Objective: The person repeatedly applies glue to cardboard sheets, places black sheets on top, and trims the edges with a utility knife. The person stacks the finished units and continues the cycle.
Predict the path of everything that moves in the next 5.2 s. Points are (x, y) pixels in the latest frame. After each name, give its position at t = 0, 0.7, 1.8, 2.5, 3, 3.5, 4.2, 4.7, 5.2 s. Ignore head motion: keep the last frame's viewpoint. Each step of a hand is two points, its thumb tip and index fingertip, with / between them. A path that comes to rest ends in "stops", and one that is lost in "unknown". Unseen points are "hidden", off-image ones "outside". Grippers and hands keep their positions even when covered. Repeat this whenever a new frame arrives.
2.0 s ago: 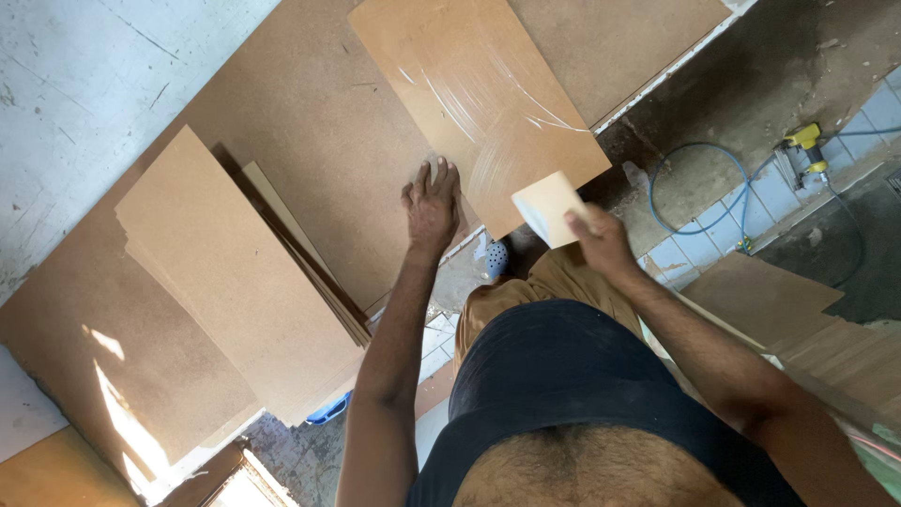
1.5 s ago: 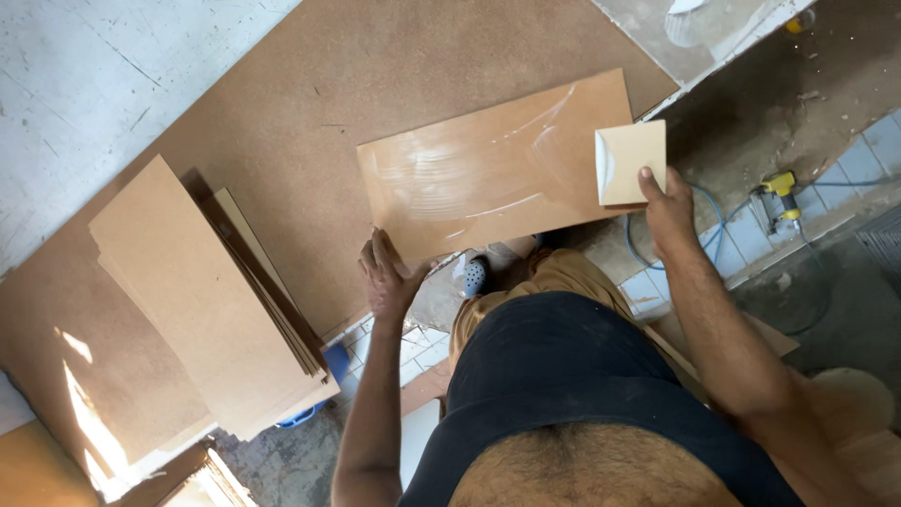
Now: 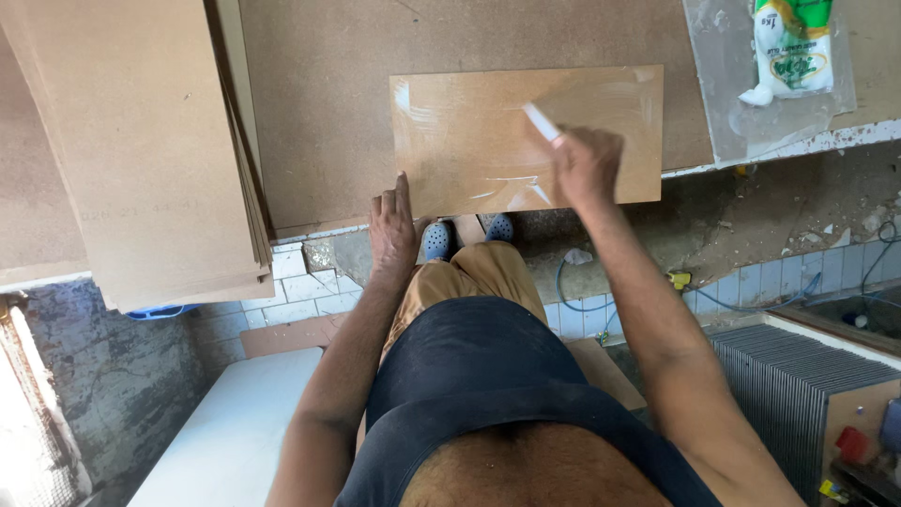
glued brown cardboard sheet: (527, 141) (529, 130) hidden hidden hidden hidden hidden (506, 187) (506, 187)
small cardboard glue spreader: (543, 125) (683, 166) (790, 199) stops
folded bundle of red sheets: hidden hidden hidden hidden outside outside outside outside (743, 12)
bundle of black sheets: hidden hidden hidden hidden hidden hidden outside (763, 75) (646, 154)
left hand: (433, 221)/(399, 171) (444, 225)/(412, 181) (546, 167)/(541, 154) outside outside outside (754, 205)/(744, 185) (626, 266)/(583, 203) outside/(567, 422)
right hand: (559, 140)/(558, 134) (660, 182)/(666, 174) (710, 266)/(697, 262) outside outside outside outside outside outside

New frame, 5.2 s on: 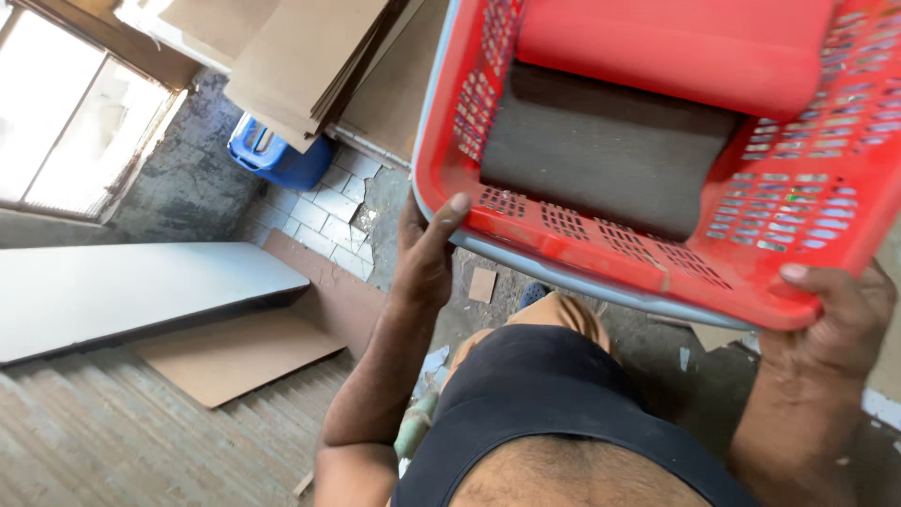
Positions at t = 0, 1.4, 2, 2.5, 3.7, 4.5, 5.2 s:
nested red and pale blue plastic baskets: (655, 127) outside stops
folded bundle of red sheets: (673, 45) outside outside outside outside stops
bundle of black sheets: (605, 148) outside outside outside outside outside outside
left hand: (464, 201)/(453, 156) (292, 30)/(286, 5) (268, 80)/(260, 68) outside (218, 3)/(191, 12) (152, 16)/(140, 21) outside
right hand: (791, 268)/(810, 203) outside outside outside outside outside outside

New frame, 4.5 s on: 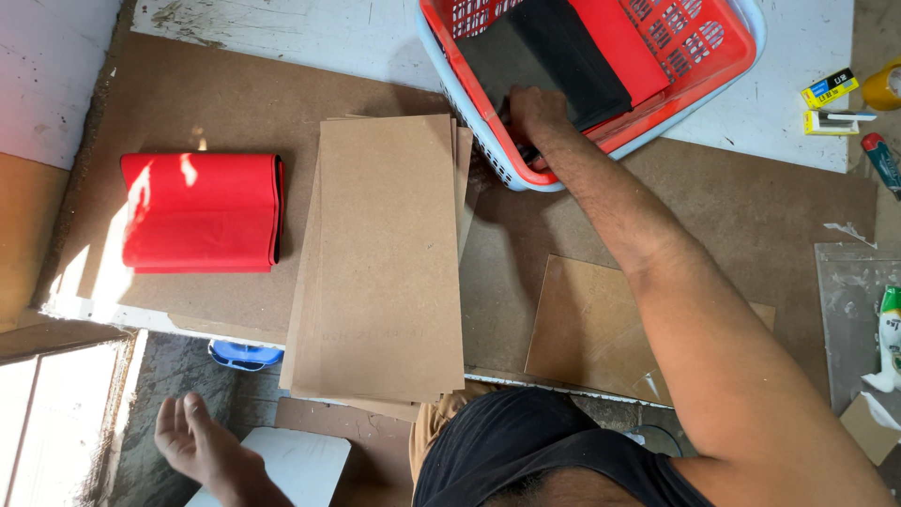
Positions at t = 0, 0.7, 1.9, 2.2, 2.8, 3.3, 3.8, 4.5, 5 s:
bundle of black sheets: (542, 63) (548, 93) (766, 259) (838, 270) (801, 121) (646, 53) (566, 84) (585, 71) (585, 71)
left hand: (193, 398)/(169, 404) (408, 250)/(415, 163) (739, 314)/(720, 259) (745, 274)/(739, 242) (656, 146)/(638, 114) (485, 91)/(460, 38) (468, 117)/(413, 72) (351, 278)/(311, 256) (445, 269)/(422, 236)
right hand: (505, 127)/(521, 107) (786, 51)/(723, 42) (807, 314)/(764, 283) outside/(897, 267) outside (897, 7)/outside (665, 91)/(681, 73) (553, 112)/(567, 101) (566, 99)/(570, 87)

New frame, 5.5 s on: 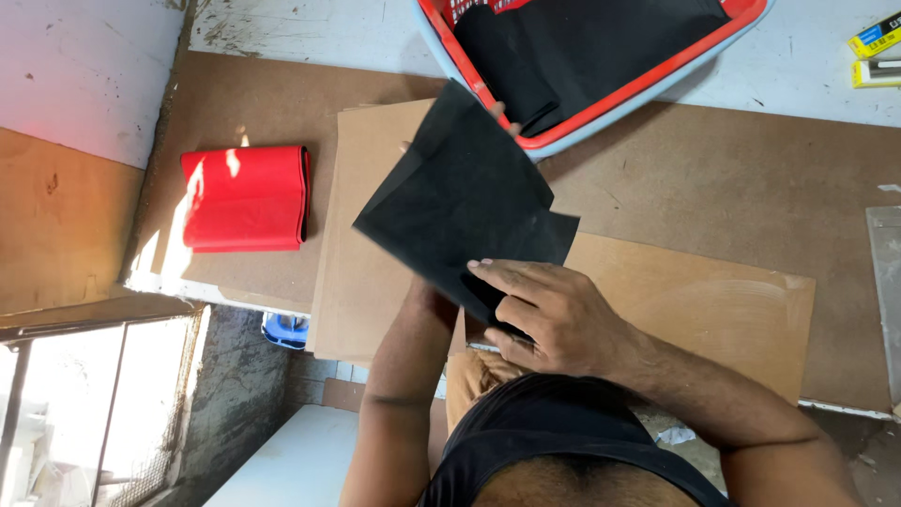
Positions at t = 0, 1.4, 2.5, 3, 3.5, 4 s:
single black sheet: (465, 204) outside (708, 390) (707, 363) (709, 335) (713, 328)
left hand: (428, 149)/(480, 125) outside (587, 333)/(580, 328) (589, 308)/(581, 302) (606, 253)/(599, 249) (602, 249)/(595, 248)
right hand: (490, 339)/(521, 325) outside (839, 389)/(852, 393) (843, 377)/(843, 379) (845, 325)/(847, 327) (851, 315)/(853, 322)

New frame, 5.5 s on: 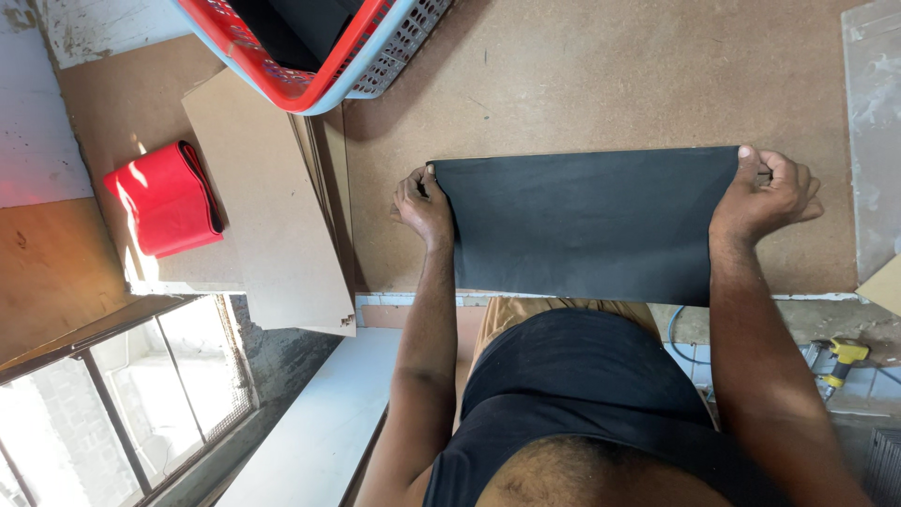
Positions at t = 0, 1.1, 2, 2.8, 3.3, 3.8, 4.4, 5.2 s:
single black sheet: (580, 225) (566, 217) (579, 210) (579, 216) (552, 218) stops
left hand: (432, 169)/(431, 175) (575, 221)/(555, 175) (606, 263)/(581, 177) (608, 264)/(582, 178) (646, 252)/(636, 201) (469, 231)/(427, 200) (518, 213)/(476, 162) (532, 203)/(492, 157)
right hand: (750, 156)/(758, 158) (742, 153)/(752, 160) (671, 224)/(753, 192) (674, 222)/(756, 194) (621, 240)/(672, 197) (618, 238)/(684, 190) (622, 189)/(690, 139) (691, 239)/(775, 209)

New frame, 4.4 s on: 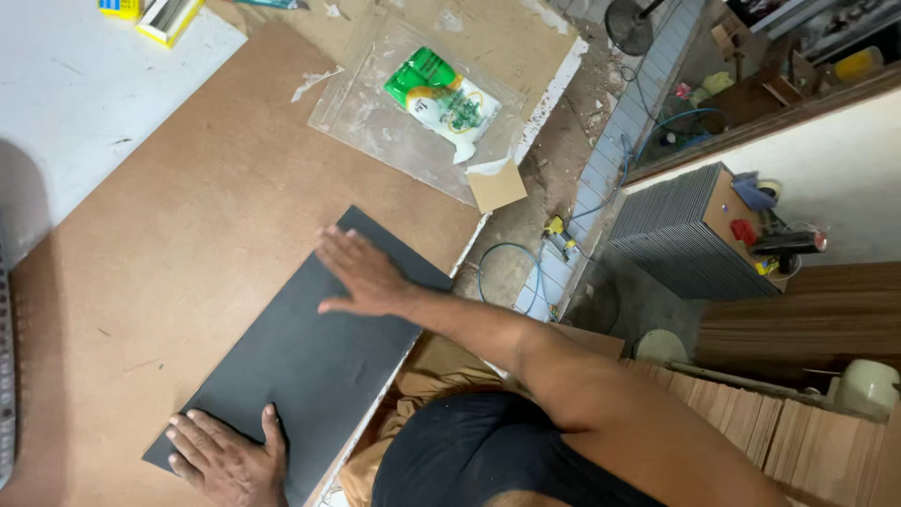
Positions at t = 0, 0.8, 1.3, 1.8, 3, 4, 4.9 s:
single black sheet: (303, 366) (303, 366) (303, 366) (303, 366) (292, 332) (323, 186) hidden
left hand: (270, 404)/(192, 413) (284, 378)/(214, 387) (285, 435)/(219, 441) (266, 410)/(201, 405) (214, 492)/(202, 478) (331, 302)/(317, 303) (317, 421)/(320, 424)
right hand: (321, 307)/(321, 241) (399, 282)/(413, 222) (387, 293)/(402, 233) (279, 415)/(248, 357) (412, 227)/(407, 229) (452, 75)/(430, 73) (258, 11)/outside

